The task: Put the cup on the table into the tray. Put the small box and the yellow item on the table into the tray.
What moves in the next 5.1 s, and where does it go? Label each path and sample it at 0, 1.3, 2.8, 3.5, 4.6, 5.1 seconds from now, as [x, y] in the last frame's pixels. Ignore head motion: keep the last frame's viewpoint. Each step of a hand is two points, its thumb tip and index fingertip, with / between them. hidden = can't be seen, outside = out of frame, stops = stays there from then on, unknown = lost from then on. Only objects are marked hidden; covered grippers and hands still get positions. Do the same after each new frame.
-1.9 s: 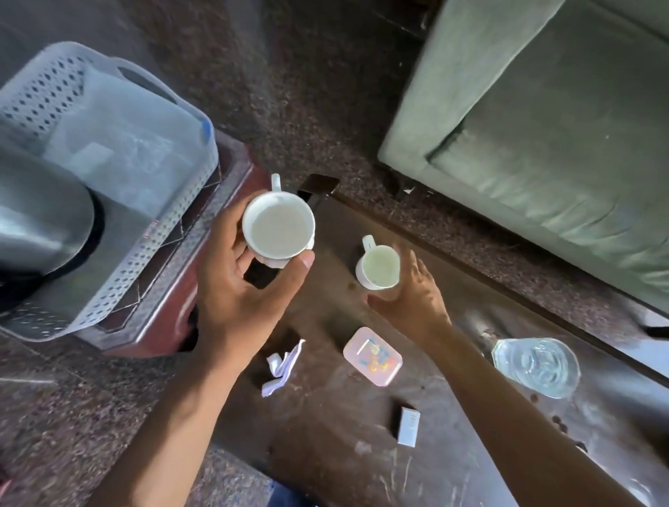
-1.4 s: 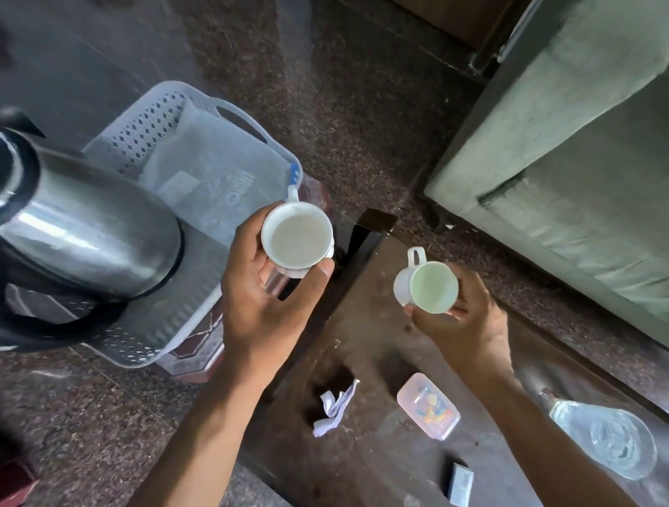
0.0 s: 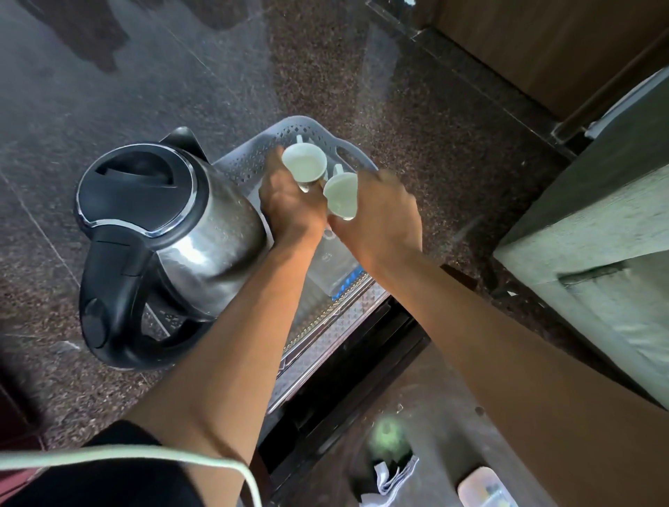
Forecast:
yellow plastic clip: hidden hidden outside outside [368, 384] [305, 267]
small blue and white box: outside outside outside hidden [462, 423] [360, 247]
left hand: [319, 170]/[287, 151] outside outside outside [411, 405]/[421, 381] [304, 281]/[309, 259]
right hand: [327, 210]/[361, 176] outside outside outside [438, 443]/[464, 394] [331, 257]/[351, 229]

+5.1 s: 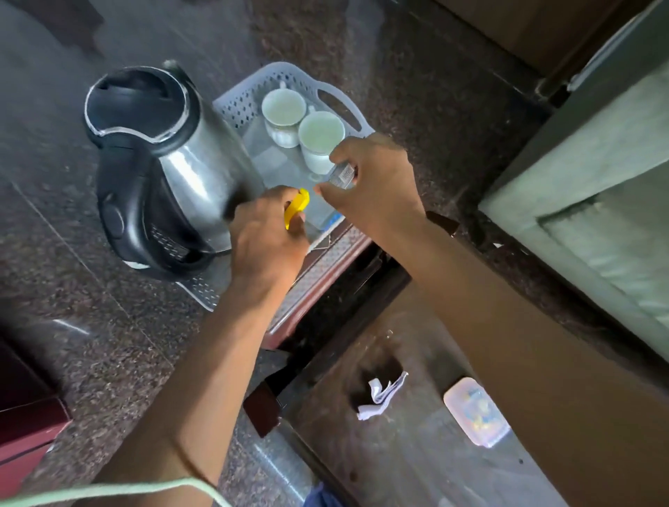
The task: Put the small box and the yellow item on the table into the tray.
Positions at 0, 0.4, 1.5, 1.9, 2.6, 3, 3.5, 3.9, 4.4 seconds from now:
yellow plastic clip: [296, 207] [302, 225] [295, 251] stops
small pink-lidded container: outside outside outside outside outside outside [581, 437] [466, 359] [388, 293]
small pink-lidded container: [477, 412] [477, 412] [477, 412] [477, 412] [477, 412] [477, 412] [477, 412] [465, 405] [479, 341]
left hand: [295, 212]/[298, 194] [300, 230]/[303, 217] [502, 366]/[523, 326] outside outside outside [608, 487]/[578, 393] [486, 393]/[473, 325] [411, 324]/[392, 259]
right hand: [317, 184]/[334, 160] [328, 204]/[327, 184] [596, 415]/[569, 376] outside outside outside [621, 433]/[582, 417] [456, 443]/[472, 382] [457, 359]/[476, 304]

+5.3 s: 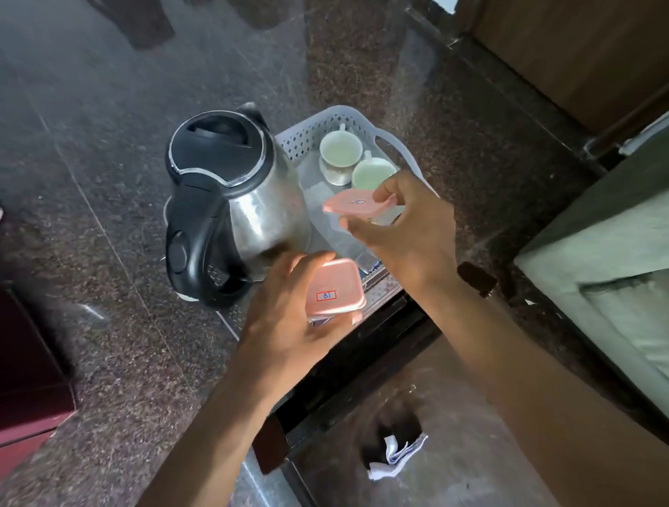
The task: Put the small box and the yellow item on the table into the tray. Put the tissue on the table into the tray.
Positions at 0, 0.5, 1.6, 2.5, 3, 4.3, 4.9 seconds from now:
small pink-lidded container: [333, 289] [331, 279] [328, 289] [350, 279] [355, 220] [338, 220] [338, 220]
small pink-lidded container: [360, 205] [331, 200] [312, 177] stops
left hand: [355, 316]/[334, 257] [353, 303]/[325, 250] [352, 313]/[326, 264] [373, 307]/[347, 245] [346, 312]/[331, 268] [371, 422]/[386, 383] [382, 457]/[390, 415]
right hand: [342, 216]/[375, 198] [326, 222]/[342, 204] [344, 212]/[334, 190] [383, 301]/[375, 270] [363, 245]/[379, 225] [437, 410]/[427, 372] [425, 457]/[419, 454]

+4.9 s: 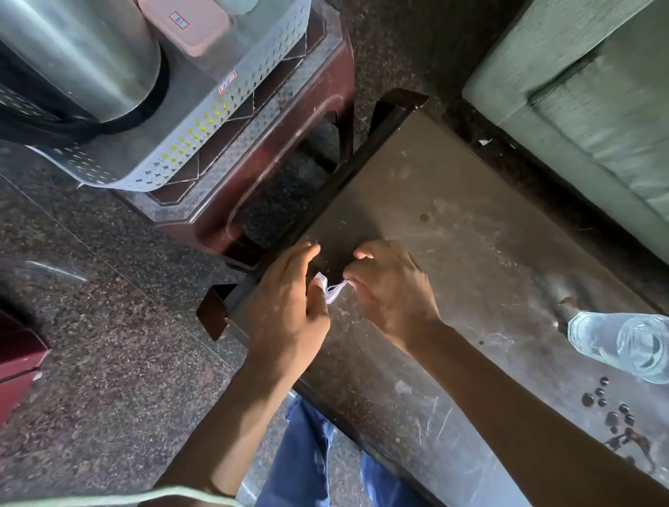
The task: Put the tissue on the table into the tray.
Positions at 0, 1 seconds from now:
crumpled white tissue: [329, 289] [203, 42]
left hand: [312, 289]/[314, 249] [198, 81]/[210, 76]
right hand: [360, 282]/[353, 280] [271, 89]/[271, 61]

